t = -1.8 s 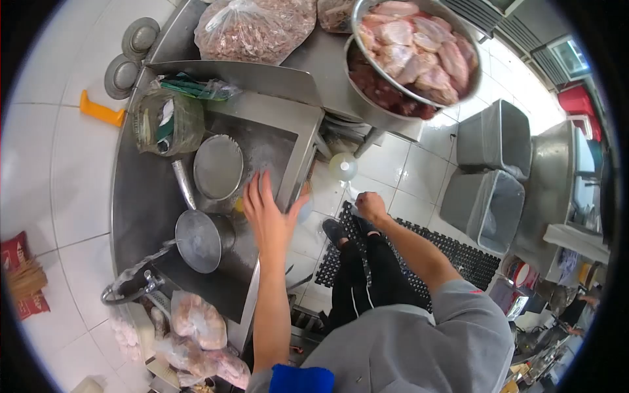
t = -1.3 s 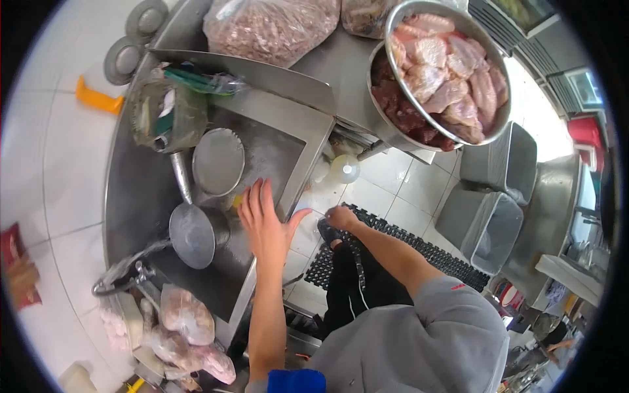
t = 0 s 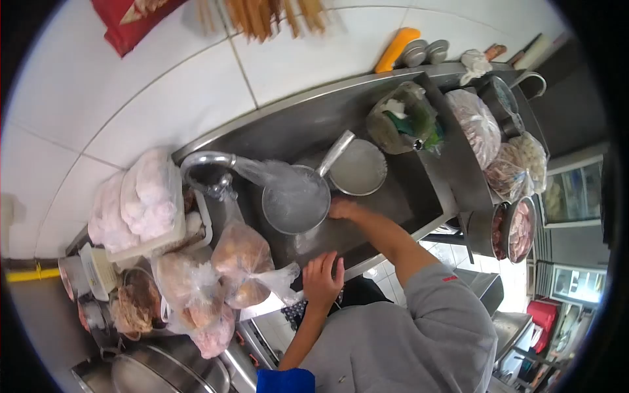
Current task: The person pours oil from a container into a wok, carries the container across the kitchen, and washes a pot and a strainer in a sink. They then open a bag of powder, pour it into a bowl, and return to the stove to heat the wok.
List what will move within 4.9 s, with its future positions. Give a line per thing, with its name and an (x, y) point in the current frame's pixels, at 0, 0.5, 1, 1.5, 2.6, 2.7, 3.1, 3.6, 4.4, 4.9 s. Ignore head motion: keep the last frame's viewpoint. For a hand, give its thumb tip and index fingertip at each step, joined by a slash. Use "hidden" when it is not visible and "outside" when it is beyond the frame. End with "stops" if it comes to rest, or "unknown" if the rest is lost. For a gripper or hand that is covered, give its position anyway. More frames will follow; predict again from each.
small yellow cap: hidden (361, 212) hidden hidden (426, 377) (412, 385) (462, 279) (311, 185) (315, 195) hidden
left hand: (342, 261)/(336, 253) (340, 259)/(335, 253) (337, 256)/(332, 251) (336, 255)/(330, 251) (263, 161)/(267, 157) (264, 158)/(268, 153) (295, 169)/(296, 168) (290, 180)/(282, 173) (280, 176)/(270, 173) (403, 165)/(393, 152)
right hand: (327, 213)/(322, 208) (356, 216)/(352, 215) (328, 204)/(328, 203) (322, 203)/(326, 202) (430, 369)/(430, 370) (419, 379)/(416, 380) (441, 280)/(445, 267) (304, 165)/(294, 168) (305, 179)/(293, 176) (383, 147)/(379, 141)

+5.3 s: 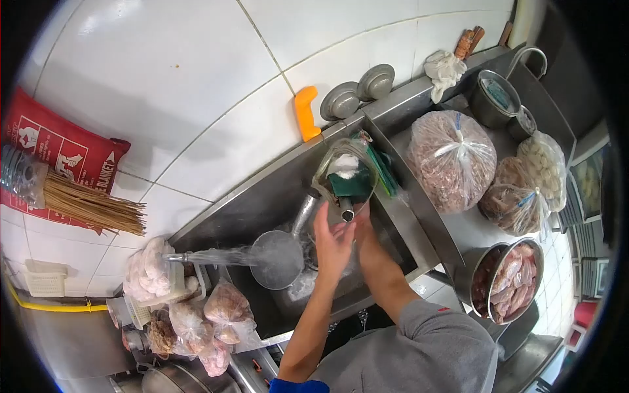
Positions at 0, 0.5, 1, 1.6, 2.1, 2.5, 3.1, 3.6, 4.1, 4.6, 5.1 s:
metal saucepan with long handle: (276, 259) (276, 259) (276, 259) (276, 259) (276, 259) (276, 259) (276, 259) (276, 259) (279, 256) (283, 257) (292, 271)
left hand: (351, 225)/(331, 206) (322, 232)/(322, 218) (218, 327)/(211, 303) (347, 224)/(322, 202) (351, 219)/(328, 202) (339, 216)/(318, 198) (315, 239)/(295, 220) (255, 266)/(262, 259) (260, 251)/(263, 247) (258, 258)/(259, 254) (243, 258)/(241, 253)
right hand: (360, 188)/(349, 181) (242, 270)/(233, 274) (259, 290)/(252, 295) (294, 246)/(284, 249) (315, 231)/(305, 233) (324, 223)/(313, 225) (330, 213)/(319, 214) (242, 260)/(244, 257) (279, 233)/(275, 221) (312, 279)/(312, 276) (323, 294)/(322, 285)

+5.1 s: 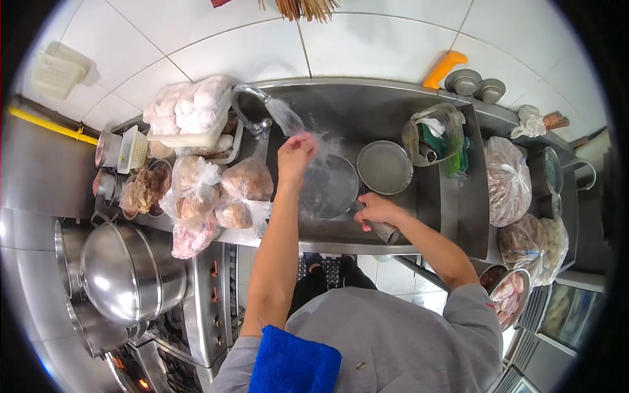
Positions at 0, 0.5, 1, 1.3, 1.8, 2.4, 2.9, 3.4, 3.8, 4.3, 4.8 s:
metal saucepan with long handle: (327, 187) (372, 170) (435, 135) (446, 124) (435, 114) (447, 111) (444, 112) (383, 148) (321, 168) (311, 167) (311, 167)
left hand: (311, 140)/(310, 135) (302, 136)/(300, 133) (316, 135)/(315, 131) (314, 135)/(312, 131) (308, 134)/(307, 131) (312, 134)/(310, 130) (317, 136)/(315, 133) (291, 130)/(290, 129) (304, 133)/(303, 130) (301, 140)/(298, 134) (318, 172)/(318, 168)
right hand: (360, 219)/(360, 211) (387, 228)/(384, 223) (425, 188)/(408, 177) (434, 174)/(417, 169) (430, 166)/(410, 160) (440, 164)/(414, 155) (429, 166)/(403, 149) (382, 207)/(376, 203) (331, 200)/(335, 199) (337, 160)/(336, 156) (317, 155)/(316, 155)

